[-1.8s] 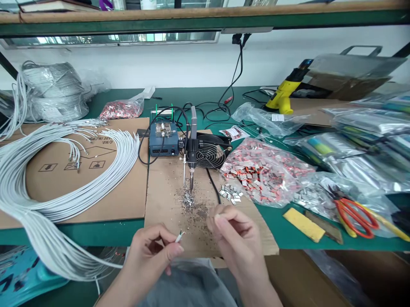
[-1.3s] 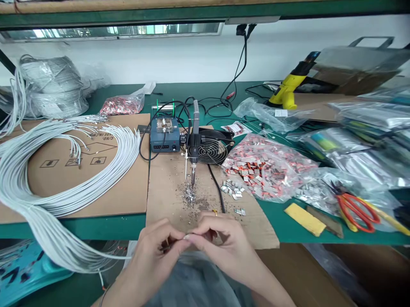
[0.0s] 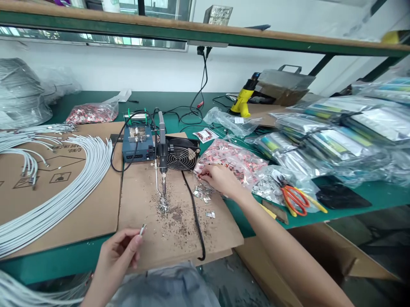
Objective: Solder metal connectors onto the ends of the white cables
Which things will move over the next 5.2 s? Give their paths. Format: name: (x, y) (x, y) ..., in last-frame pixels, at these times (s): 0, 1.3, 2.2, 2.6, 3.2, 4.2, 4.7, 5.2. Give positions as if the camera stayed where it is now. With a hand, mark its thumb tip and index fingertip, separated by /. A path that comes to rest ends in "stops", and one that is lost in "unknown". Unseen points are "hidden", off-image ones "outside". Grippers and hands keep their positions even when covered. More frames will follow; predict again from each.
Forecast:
white cable: (74, 300) (119, 241) (123, 237) (123, 236) (123, 236) (121, 239) (120, 237) (121, 234)
metal connector with orange insert: (198, 171) (167, 198) stops
left hand: (142, 233)/(142, 237) (161, 203)/(166, 205) (163, 202)/(165, 205) (163, 201)/(165, 206) (164, 201)/(165, 206) (164, 203)/(165, 206) (165, 203)/(160, 208) (164, 201)/(160, 208)
right hand: (203, 176)/(202, 177) (165, 199)/(167, 197) (166, 197)/(168, 198) stops

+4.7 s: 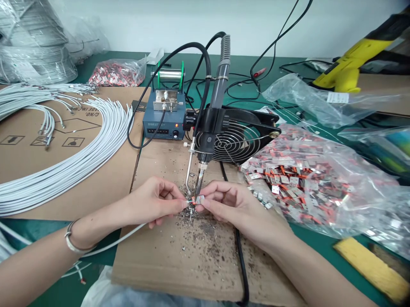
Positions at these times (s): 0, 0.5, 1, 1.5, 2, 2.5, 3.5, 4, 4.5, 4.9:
white cable: (120, 239) (121, 239) (119, 241) (117, 242) (117, 241) (118, 241) (117, 243) (118, 244) (122, 248) (124, 268)
metal connector with orange insert: (199, 200) (201, 200) (199, 200) (201, 202) (202, 203) (199, 201) (201, 204) (200, 203) (199, 206) (215, 254)
left hand: (193, 206)/(183, 209) (192, 204)/(183, 210) (190, 204)/(182, 209) (191, 204)/(184, 210) (192, 205)/(185, 211) (191, 206)/(184, 211) (192, 207)/(185, 213) (188, 208)/(184, 212) (187, 210)/(183, 217) (200, 261)/(181, 263)
right hand: (197, 201)/(199, 198) (201, 200)/(200, 198) (197, 204)/(199, 198) (201, 203)/(199, 199) (201, 202)/(200, 199) (198, 205)/(198, 201) (201, 206)/(200, 203) (199, 205)/(199, 203) (197, 211)/(199, 207) (232, 258)/(228, 248)

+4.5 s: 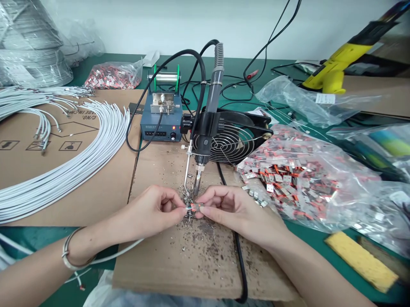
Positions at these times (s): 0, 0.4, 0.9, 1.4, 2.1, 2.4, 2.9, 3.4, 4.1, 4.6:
white cable: (122, 252) outside hidden hidden hidden hidden hidden hidden hidden hidden
metal connector with orange insert: (198, 207) (218, 259) (208, 295) stops
metal connector with orange insert: hidden hidden hidden (247, 174) (298, 208) hidden hidden hidden hidden hidden
left hand: (186, 211)/(183, 219) (200, 261)/(182, 264) (91, 187)/(89, 186) unknown
right hand: (196, 213)/(197, 208) (230, 256)/(226, 248) (260, 181)/(256, 182) (247, 178)/(241, 177) (294, 211)/(286, 206) (267, 303)/(267, 284) outside outside outside outside

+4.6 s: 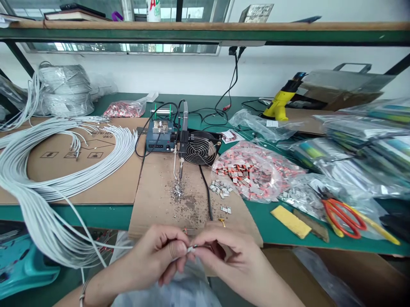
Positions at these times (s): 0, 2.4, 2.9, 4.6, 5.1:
white cable: (101, 258) (91, 247) (94, 249) (141, 226) (143, 211)
metal connector with orange insert: hidden (236, 251) (214, 229) hidden (183, 183)
left hand: (191, 241)/(184, 263) (179, 228)/(176, 239) (183, 242)/(181, 253) (168, 200)/(164, 202) (177, 185)/(177, 191)
right hand: (193, 248)/(190, 253) (236, 242)/(217, 208) (212, 219)/(206, 208) (208, 232)/(200, 241) (180, 181)/(183, 184)

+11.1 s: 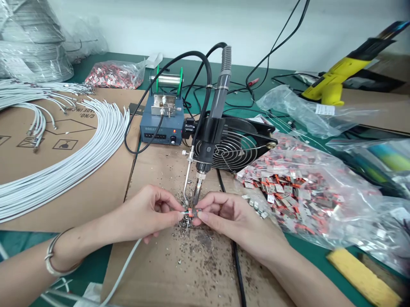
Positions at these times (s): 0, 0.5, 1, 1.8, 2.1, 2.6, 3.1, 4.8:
right hand: (195, 215)/(196, 212) (195, 215)/(196, 213) (196, 217)/(196, 216) (190, 218)/(193, 214) (192, 215)/(192, 213) (199, 217)/(197, 214) (194, 220)/(193, 215) outside

